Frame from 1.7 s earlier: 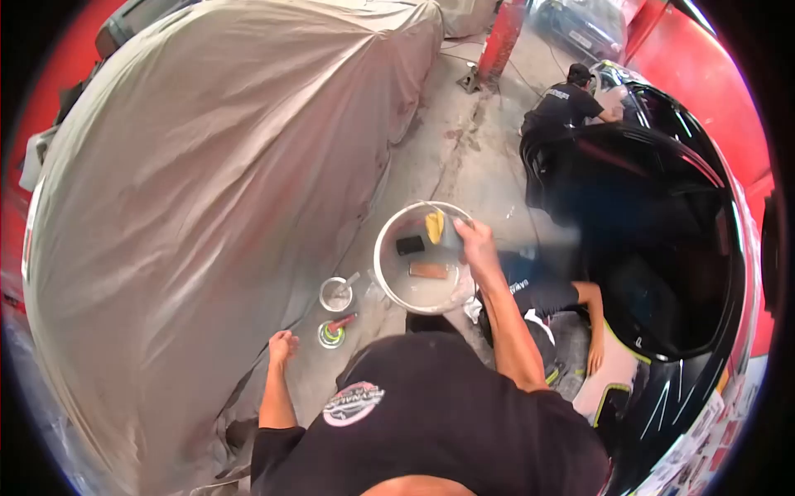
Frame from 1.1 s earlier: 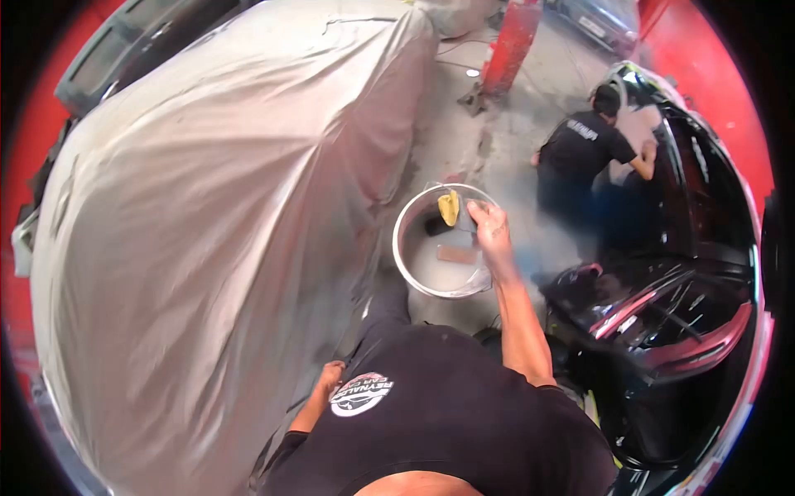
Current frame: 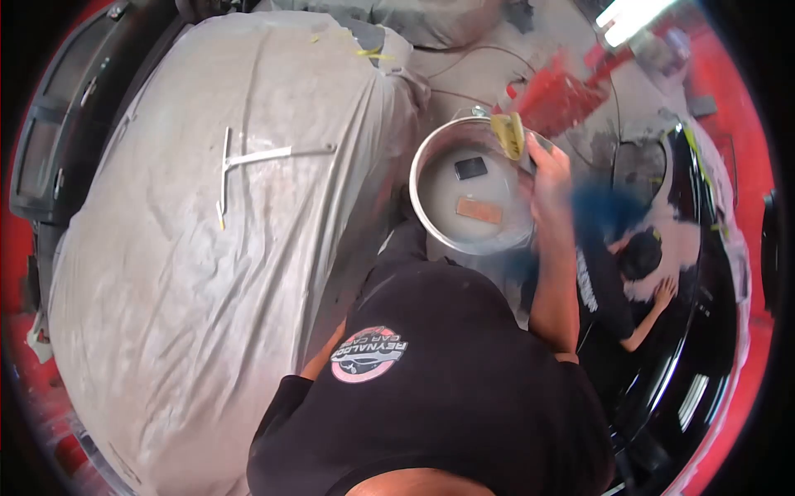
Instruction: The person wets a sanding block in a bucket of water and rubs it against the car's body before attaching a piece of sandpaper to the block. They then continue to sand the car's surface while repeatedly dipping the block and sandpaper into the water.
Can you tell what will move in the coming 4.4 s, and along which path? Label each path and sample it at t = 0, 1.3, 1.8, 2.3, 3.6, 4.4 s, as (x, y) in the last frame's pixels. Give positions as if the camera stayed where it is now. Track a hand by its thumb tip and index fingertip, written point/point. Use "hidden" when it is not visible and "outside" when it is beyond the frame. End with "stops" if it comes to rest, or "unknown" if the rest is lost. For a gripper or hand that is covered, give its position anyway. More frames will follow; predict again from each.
translucent white plastic bucket: (475, 186) outside outside (593, 38) (619, 128) (617, 128)
yellow-backed gray sandpaper: (511, 136) outside outside (614, 22) (636, 115) (615, 84)
left hand: (362, 313)/(364, 315) (398, 14)/(397, 20) outside outside (622, 38)/(620, 41) (635, 48)/(631, 49)
right hand: (529, 135)/(514, 134) outside outside (615, 22)/(611, 22) (639, 119)/(634, 119) (616, 83)/(614, 89)

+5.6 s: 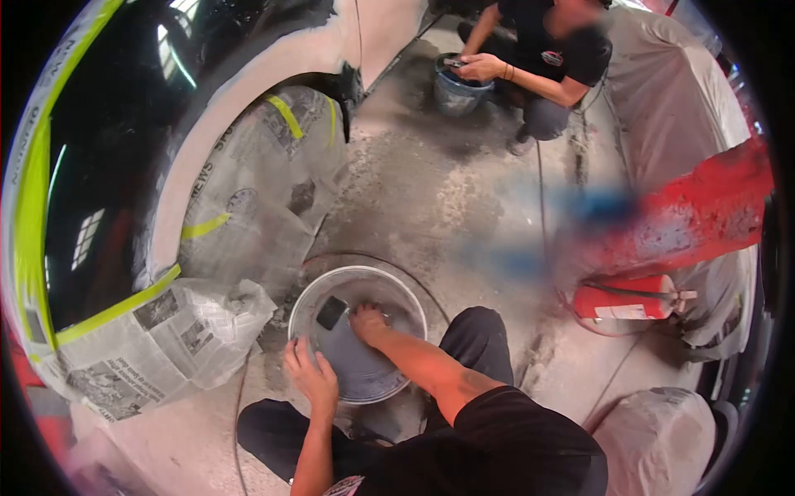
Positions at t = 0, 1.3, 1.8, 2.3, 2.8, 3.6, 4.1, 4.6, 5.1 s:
left hand: (319, 355)/(302, 337) (330, 349)/(318, 334) stops
right hand: (356, 321)/(357, 314) (347, 327)/(330, 325) (345, 325)/(331, 323) (358, 320)/(350, 315) (351, 317)/(344, 309) (345, 324)/(344, 313) (136, 291)/(131, 228) (146, 207)/(177, 143) (237, 240)/(243, 190)

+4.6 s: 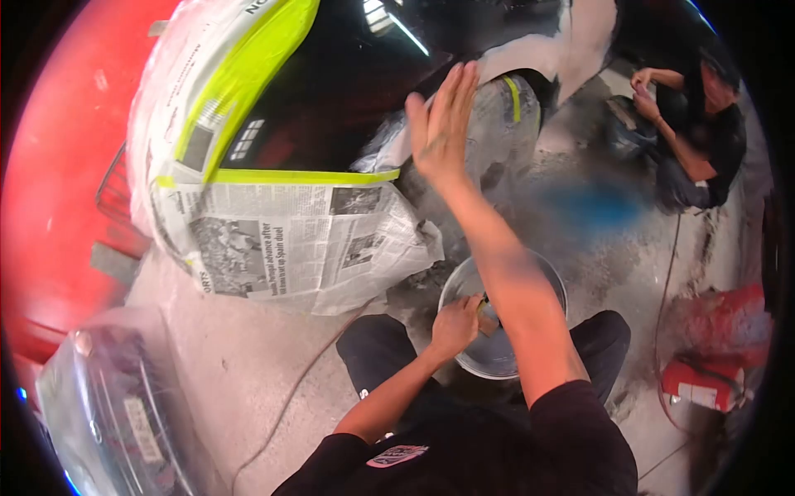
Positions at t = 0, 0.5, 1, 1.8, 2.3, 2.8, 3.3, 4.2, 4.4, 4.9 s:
yellow-backed gray sandpaper: (486, 305) (488, 299) (485, 300) (486, 303) (486, 299) (486, 308) (482, 301) (475, 293) stops
yellow-backed gray sandpaper: hidden hidden hidden hidden hidden hidden hidden hidden (496, 334) (503, 306)
right hand: (409, 104)/(458, 70) (474, 171)/(494, 134) (453, 125)/(480, 81) (498, 312)/(494, 291) (497, 303)/(495, 295) (487, 330)/(484, 309) (486, 332)/(484, 325) (476, 332)/(473, 331) (488, 333)/(488, 339) (500, 313)/(498, 312)

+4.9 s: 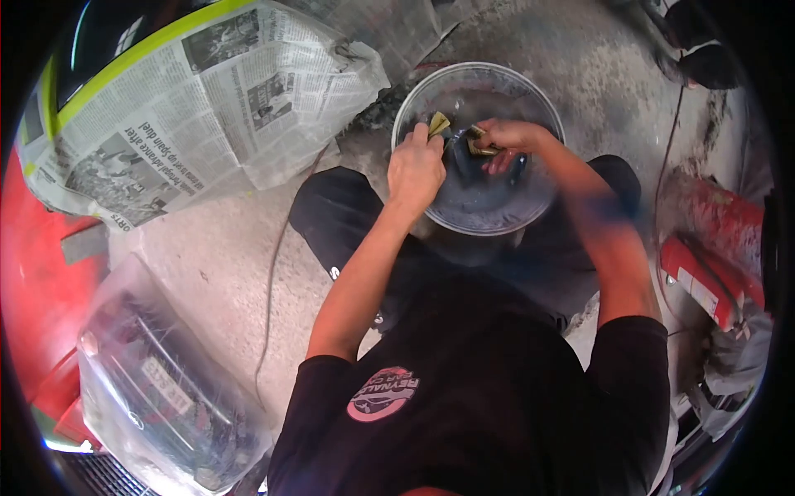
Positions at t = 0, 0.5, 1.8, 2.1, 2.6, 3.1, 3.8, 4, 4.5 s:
yellow-backed gray sandpaper: (440, 126) (439, 120) (444, 123) (442, 122) (475, 123) (472, 142) (476, 132) (477, 130) (485, 127)
yellow-backed gray sandpaper: (479, 141) (474, 131) (464, 146) (461, 150) (481, 155) (475, 171) (488, 165) (487, 165) hidden
black and teal sanding block: (514, 170) (514, 170) (514, 170) (523, 152) (536, 122) (508, 147) (507, 145) (508, 143) hidden
left hand: (436, 149)/(438, 143) (455, 141)/(447, 134) (451, 142)/(439, 142) (449, 143)/(439, 144) (464, 139)/(457, 140) (474, 151)/(468, 148) (478, 151)/(473, 153) (482, 149)/(482, 150) (496, 155)/(498, 148)
right hand: (477, 150)/(474, 149) (481, 139)/(469, 127) (495, 130)/(496, 110) (480, 161)/(485, 134) (515, 128)/(520, 100) (494, 154)/(492, 125) (488, 154)/(495, 121) (490, 148)/(499, 118) (494, 142)/(497, 116)

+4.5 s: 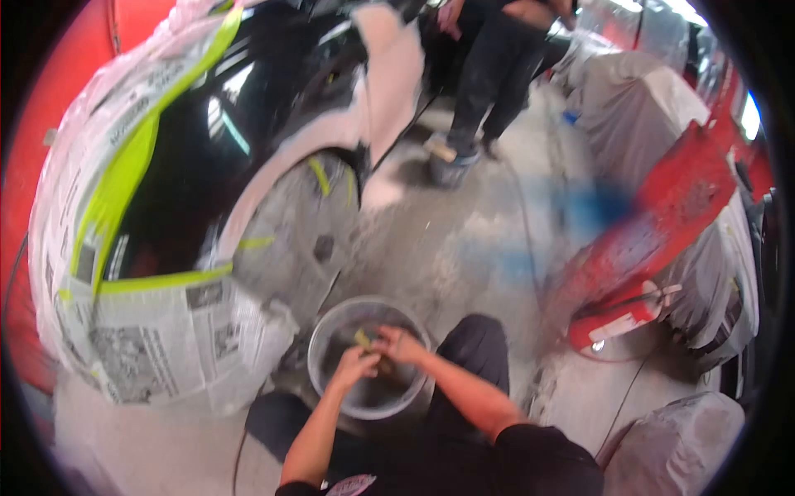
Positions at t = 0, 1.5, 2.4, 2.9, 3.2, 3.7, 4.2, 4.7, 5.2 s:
yellow-backed gray sandpaper: hidden (365, 352) (374, 351) (379, 352) (382, 352) (378, 356) (378, 337) (374, 331) (365, 356)
black and teal sanding block: hidden (371, 331) (366, 355) (370, 355) (370, 353) (365, 355) (361, 362) hidden hidden
left hand: (376, 356)/(378, 351) (350, 337)/(352, 336) (365, 344)/(365, 338) (372, 345)/(371, 342) (373, 344)/(372, 343) (369, 343)/(368, 344) (343, 342)/(342, 341) (368, 345)/(359, 329) (349, 341)/(353, 333)
right hand: (372, 347)/(371, 330) (377, 340)/(371, 320) (371, 337)/(367, 334) (375, 336)/(373, 338) (379, 336)/(375, 339) (376, 336)/(371, 341) (392, 328)/(390, 330) (391, 327)/(387, 329) (375, 332)/(371, 327)

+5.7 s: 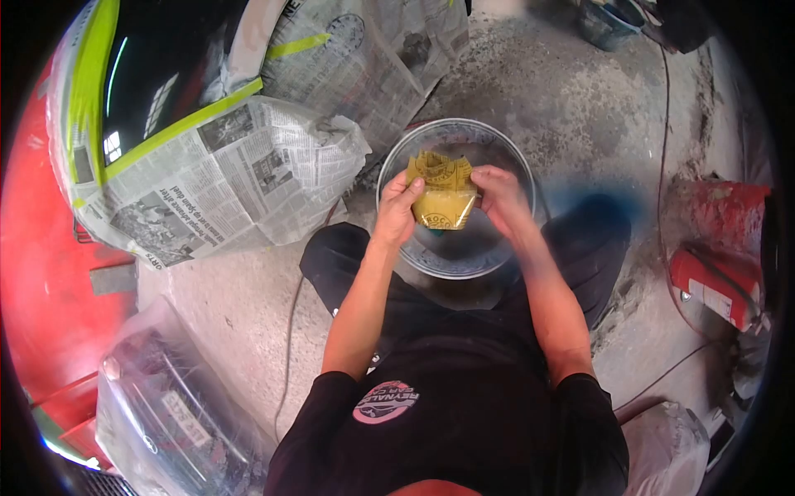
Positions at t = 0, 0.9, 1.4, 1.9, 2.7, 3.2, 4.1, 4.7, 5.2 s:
yellow-backed gray sandpaper: (440, 177) (408, 195) (433, 198) (441, 195) (436, 194) (444, 196) (433, 183) (395, 173) (387, 168)
yellow-backed gray sandpaper: (443, 205) (482, 157) (444, 196) (444, 195) (437, 199) (445, 200) (434, 185) hidden hidden
left hand: (421, 179)/(432, 167) (398, 187)/(409, 173) (431, 180)/(442, 167) (409, 179)/(431, 170) (416, 187)/(419, 169) (421, 192)/(426, 177) (420, 182)/(409, 168) (393, 179)/(383, 173) (388, 178)/(378, 170)
right hand: (475, 174)/(467, 173) (515, 143)/(508, 143) (461, 159)/(457, 157) (468, 158)/(465, 153) (464, 178)/(463, 163) (469, 187)/(466, 178) (458, 168)/(460, 177) (447, 223)/(441, 214) (433, 191)/(442, 179)

